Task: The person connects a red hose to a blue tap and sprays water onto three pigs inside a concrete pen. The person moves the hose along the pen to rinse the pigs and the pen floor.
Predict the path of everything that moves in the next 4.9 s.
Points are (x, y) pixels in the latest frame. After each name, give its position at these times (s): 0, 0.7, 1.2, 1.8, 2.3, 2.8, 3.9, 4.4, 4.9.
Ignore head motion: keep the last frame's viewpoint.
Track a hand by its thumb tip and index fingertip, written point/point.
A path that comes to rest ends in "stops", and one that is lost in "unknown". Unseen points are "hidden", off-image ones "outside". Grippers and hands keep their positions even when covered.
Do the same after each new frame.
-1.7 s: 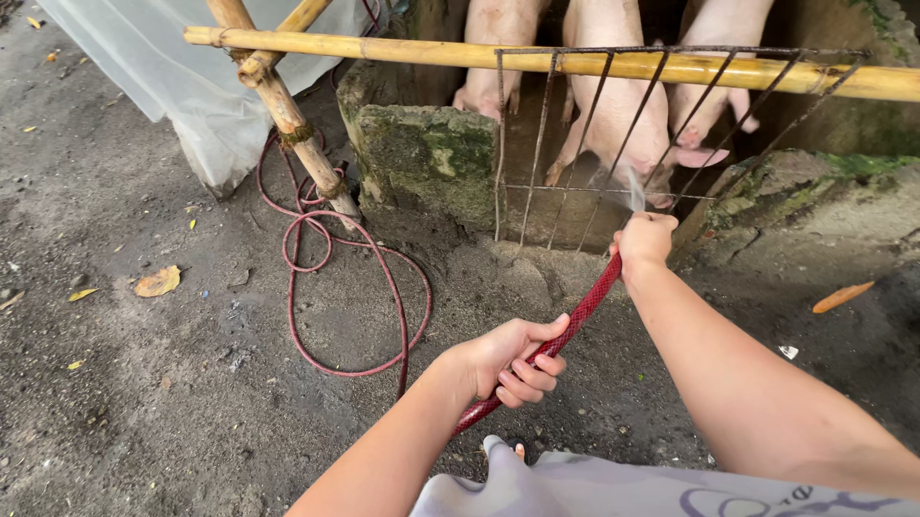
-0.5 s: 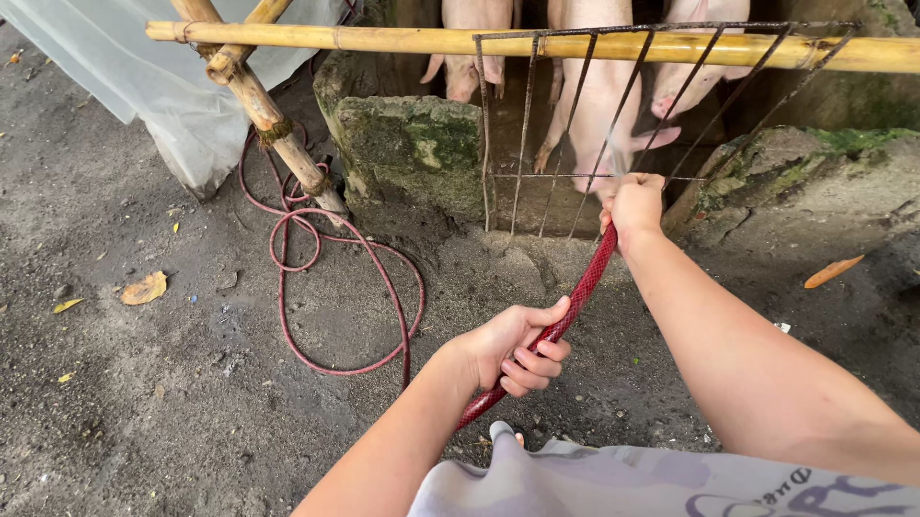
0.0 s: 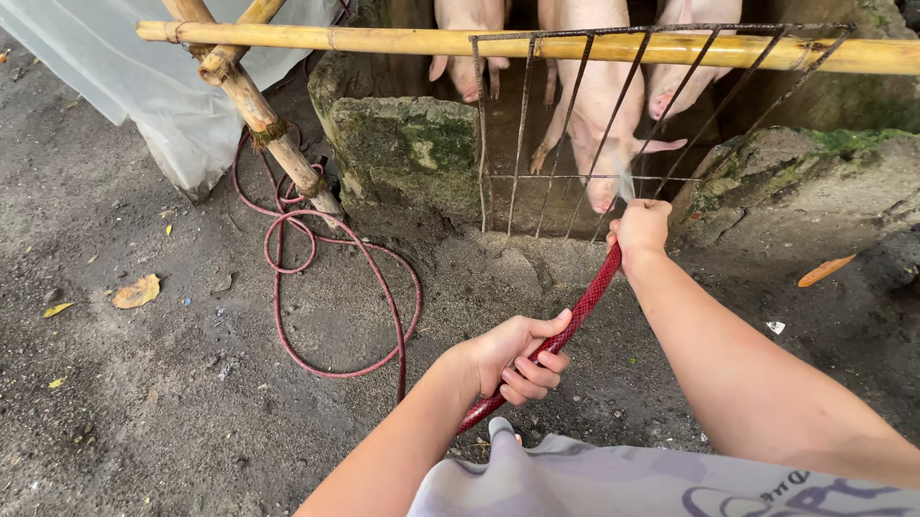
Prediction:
red garden hose: (591, 296) (595, 309) (617, 294) (620, 294) (631, 254) (704, 236) (830, 161) (796, 116) (811, 81)
left hand: (568, 310)/(534, 356) (571, 326)/(535, 371) (590, 306)/(552, 351) (598, 306)/(561, 352) (620, 268)/(590, 321) (714, 250)/(685, 305) (851, 164)/(816, 211) (830, 108)/(812, 155) (859, 77)/(857, 124)
right hand: (636, 203)/(639, 206) (634, 225)/(637, 225) (692, 200)/(691, 203) (683, 199)/(684, 198) (659, 146)/(659, 147) (700, 138)/(700, 135) (828, 67)/(821, 70) (758, 46)/(765, 41) (744, 24)/(754, 24)

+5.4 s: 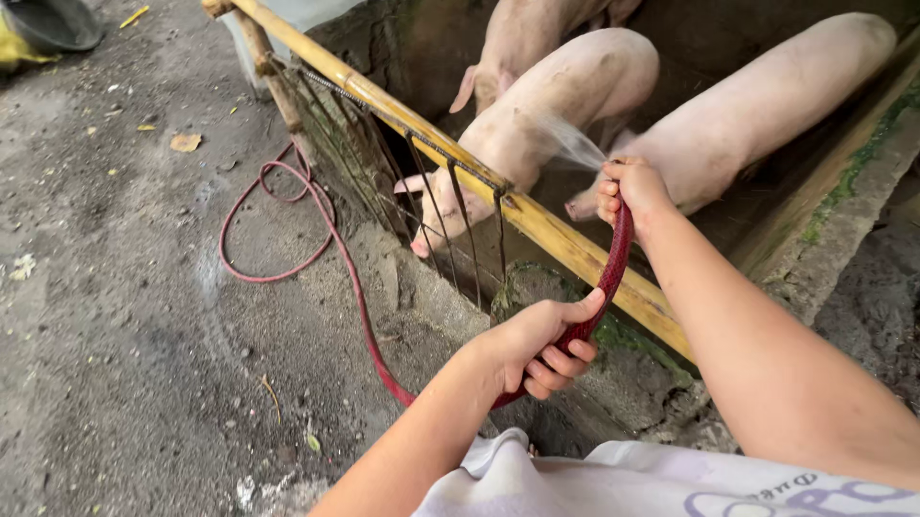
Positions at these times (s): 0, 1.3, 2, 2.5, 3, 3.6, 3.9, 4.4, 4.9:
red garden hose: (615, 267) (612, 297) (609, 279) (615, 265) (625, 251) (631, 239) (635, 235) (645, 225) (654, 217)
left hand: (600, 288)/(562, 343) (591, 330)/(549, 390) (589, 311)/(550, 368) (598, 295)/(560, 350) (612, 278)/(582, 337) (621, 265)/(589, 321) (623, 259)/(592, 315) (636, 246)/(597, 301) (639, 237)/(599, 292)
right hand: (603, 164)/(608, 166) (615, 183)/(621, 182) (625, 165)/(633, 163) (628, 160)/(637, 159) (621, 153)/(629, 152) (630, 145)/(637, 142) (638, 141)/(643, 138) (657, 126)/(662, 121) (669, 117)/(675, 114)

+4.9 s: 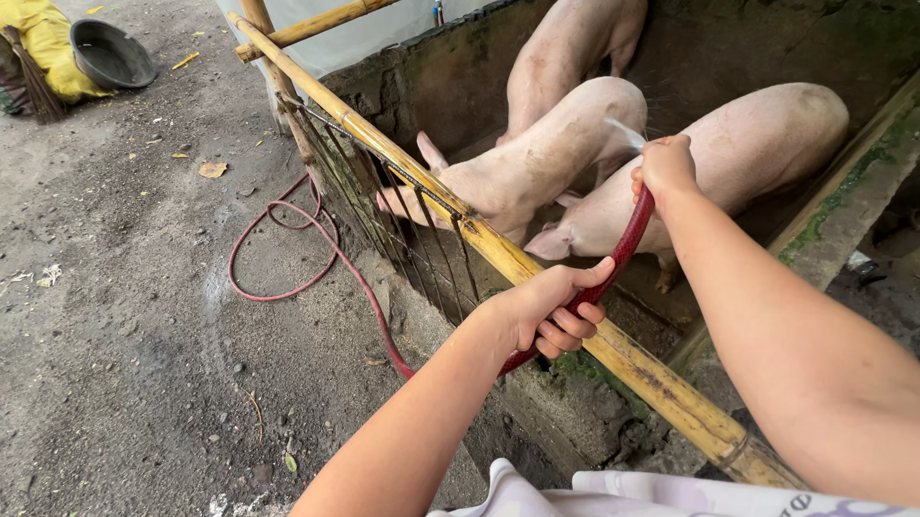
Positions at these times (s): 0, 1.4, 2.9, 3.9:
red garden hose: (630, 240) (618, 226) (599, 289) (599, 296)
left hand: (610, 257)/(571, 306) (603, 243)/(565, 291) (580, 313)/(538, 359) (575, 324)/(534, 369)
right hand: (649, 149)/(654, 146) (634, 129)/(640, 124) (608, 197)/(614, 194) (608, 195)/(615, 194)

